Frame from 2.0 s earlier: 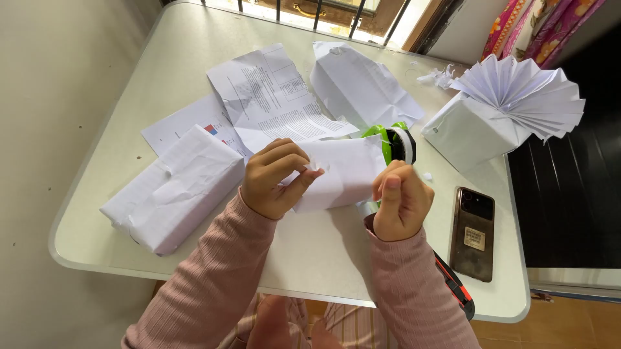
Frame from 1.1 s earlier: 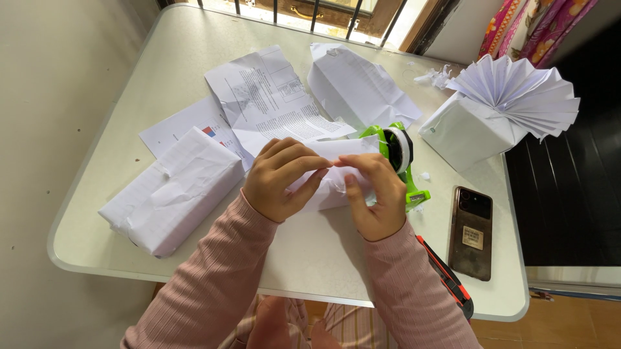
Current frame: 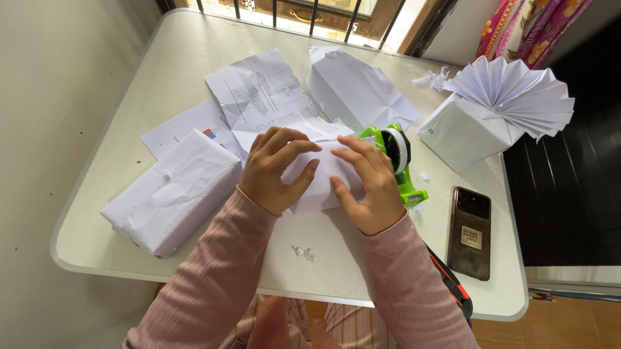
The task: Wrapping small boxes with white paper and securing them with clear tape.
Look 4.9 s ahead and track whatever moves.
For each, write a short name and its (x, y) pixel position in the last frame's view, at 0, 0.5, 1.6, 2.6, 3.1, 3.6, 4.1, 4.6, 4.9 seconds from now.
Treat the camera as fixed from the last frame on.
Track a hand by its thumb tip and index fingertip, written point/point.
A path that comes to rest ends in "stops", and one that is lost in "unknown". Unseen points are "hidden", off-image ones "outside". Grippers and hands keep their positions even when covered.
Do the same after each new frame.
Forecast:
small white paper-wrapped box: (328, 174) (328, 174) (347, 147) (378, 152) (343, 165) (322, 169) (307, 145) (311, 147) (312, 151)
creased white sheet printed with a table: (328, 169) (329, 168) (346, 141) (364, 127) (345, 156) (323, 163) (320, 147) (339, 132) (340, 136)
left hand: (315, 159)/(318, 150) (319, 161)/(320, 137) (295, 163)/(300, 112) (328, 195)/(316, 162) (307, 195)/(310, 113) (296, 158)/(305, 110) (308, 138)/(282, 109) (330, 156)/(287, 114) (318, 147)/(294, 120)
right hand: (333, 176)/(331, 152) (319, 207)/(328, 149) (354, 180)/(422, 131) (412, 159)/(429, 129) (390, 152)/(379, 132) (367, 159)/(363, 147) (320, 186)/(324, 151) (323, 178)/(341, 168) (314, 185)/(337, 179)

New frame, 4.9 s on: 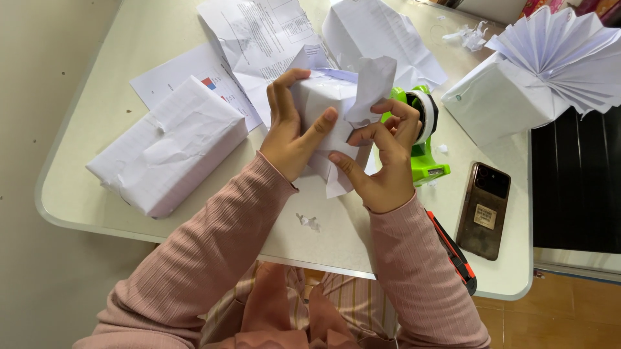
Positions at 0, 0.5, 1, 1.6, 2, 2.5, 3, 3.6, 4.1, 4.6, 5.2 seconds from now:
small white paper-wrapped box: (328, 111) (328, 111) (328, 111) (325, 108) (323, 107) (336, 111) (331, 113) (299, 103) (310, 98) (337, 138) (315, 157)
creased white sheet printed with a table: (367, 95) (370, 98) (372, 95) (371, 94) (369, 91) (379, 84) (388, 84) (402, 86) (421, 100) (413, 90) (398, 103)
left hand: (335, 107)/(308, 72) (350, 129)/(304, 86) (352, 129)/(301, 88) (348, 123)/(296, 89) (346, 120)/(292, 89) (347, 126)/(293, 92) (322, 106)/(286, 80) (257, 75)/(271, 52) (248, 69)/(292, 57) (274, 97)/(320, 65) (264, 39)/(321, 55)
right hand: (328, 152)/(354, 146) (336, 147)/(353, 151) (337, 147)/(351, 156) (341, 146)/(349, 155) (342, 146)/(347, 156) (330, 149)/(343, 160) (376, 134)/(378, 117) (385, 120)/(408, 90) (324, 162)/(352, 111) (373, 154)/(396, 111) (315, 205)/(363, 184)

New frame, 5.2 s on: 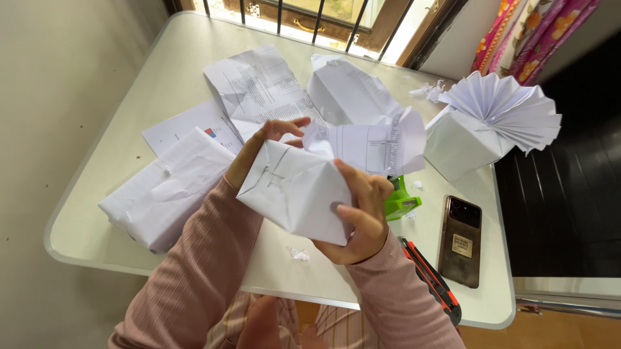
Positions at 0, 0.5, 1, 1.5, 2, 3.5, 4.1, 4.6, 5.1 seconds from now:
small white paper-wrapped box: (299, 192) (274, 215) (304, 208) (302, 205) (302, 204) (301, 200) (300, 201) (313, 221) (313, 221)
creased white sheet printed with a table: (371, 147) (358, 110) (305, 113) (302, 108) (293, 108) (251, 104) (265, 106) (302, 124) (345, 120)
left hand: (258, 100)/(305, 110) (238, 156)/(286, 128) (279, 149)/(291, 127) (275, 137)/(280, 107) (271, 133)/(275, 115) (238, 114)/(239, 105) (260, 126)/(261, 101) (281, 155)/(295, 130) (325, 184)/(324, 174)
right hand: (301, 234)/(339, 213) (307, 258)/(304, 268) (332, 230)/(312, 240) (336, 228)/(317, 238) (337, 227)/(327, 238) (329, 232)/(332, 234) (306, 235)/(309, 198) (327, 182)/(325, 182) (332, 186)/(330, 182)

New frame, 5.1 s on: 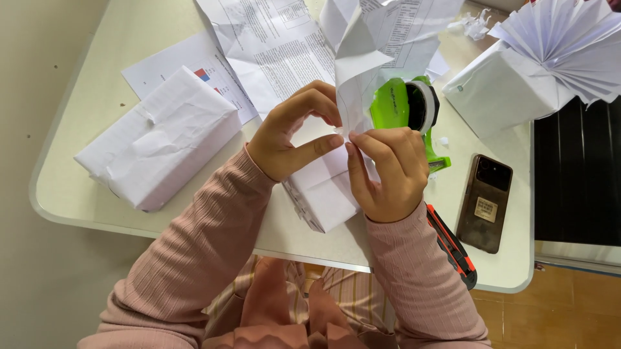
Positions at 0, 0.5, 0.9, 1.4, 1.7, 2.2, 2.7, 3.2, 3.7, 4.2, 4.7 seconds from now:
creased white sheet printed with a table: (374, 53) (362, 63) (363, 63) (365, 65) (366, 65) (367, 62) (367, 62) (357, 68) (361, 78) (366, 77) (356, 75)
small strip of tape with torn paper: hidden (348, 130) (348, 131) (348, 129) (347, 128) (324, 108) (323, 105) (330, 112) (344, 130) (311, 94) (291, 89)
left hand: (343, 137)/(342, 125) (342, 128)/(342, 126) (340, 126)/(339, 125) (339, 122)/(336, 125) (336, 121)/(333, 124) (326, 111)/(323, 113) (320, 108)/(316, 108) (313, 109)/(310, 108) (331, 129)/(331, 130) (298, 90)/(287, 96) (277, 86)/(286, 99)
right hand: (352, 141)/(350, 135) (362, 137)/(358, 137) (365, 136)/(360, 138) (370, 137)/(363, 139) (372, 137)/(366, 140) (390, 136)/(382, 137) (391, 132)/(387, 135) (390, 127)/(401, 114) (359, 131)/(358, 127) (360, 131)/(363, 134) (374, 127)/(371, 105)

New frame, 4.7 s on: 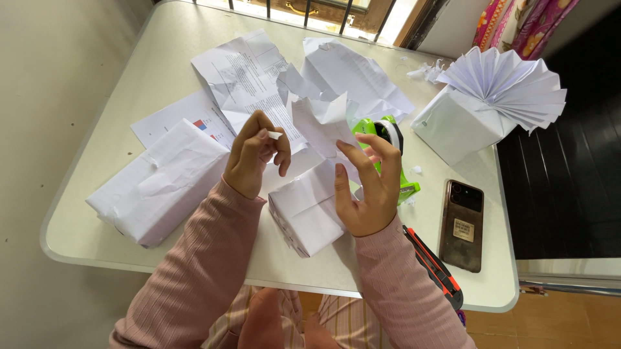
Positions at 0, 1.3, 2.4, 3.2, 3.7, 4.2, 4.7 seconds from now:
creased white sheet printed with a table: (323, 121) (319, 123) (319, 125) (318, 111) (308, 135) (365, 113) (260, 58)
small strip of tape with torn paper: (274, 135) (298, 142) hidden hidden hidden hidden hidden
left hand: (262, 133)/(270, 143) (298, 145)/(300, 140) (285, 135)/(300, 126) (300, 146)/(288, 148) (283, 135)/(281, 114) (294, 148)/(300, 132) (289, 143)/(297, 145)
right hand: (343, 162)/(337, 144) (347, 163)/(346, 147) (349, 164)/(348, 146) (354, 182)/(363, 190) (326, 204)/(311, 205) (415, 170)/(435, 181) (330, 101)/(288, 78)

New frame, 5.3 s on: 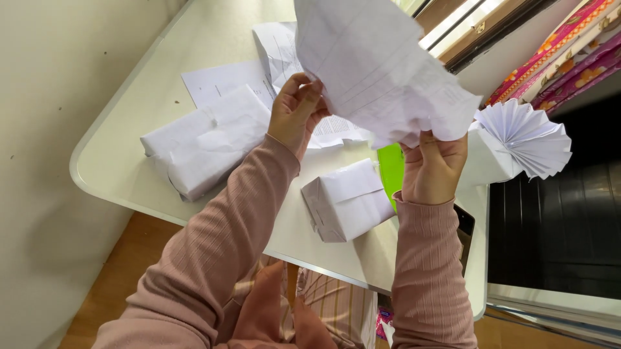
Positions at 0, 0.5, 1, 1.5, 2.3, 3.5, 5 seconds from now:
creased white sheet printed with a table: (378, 68) (388, 68) (340, 72) (338, 78) (359, 96) (352, 83) (335, 100)
left hand: (319, 83)/(321, 78) (324, 89)/(326, 91) (333, 98)/(329, 96) (320, 89)/(305, 102) (340, 103)/(325, 114) (291, 72)/(282, 82) (286, 72)/(249, 40)
right hand: (427, 129)/(441, 109) (442, 131)/(492, 125) (343, 96)/(345, 96) (342, 117)/(345, 121) (355, 134)/(367, 123) (413, 138)/(415, 138) (352, 137)/(359, 139)

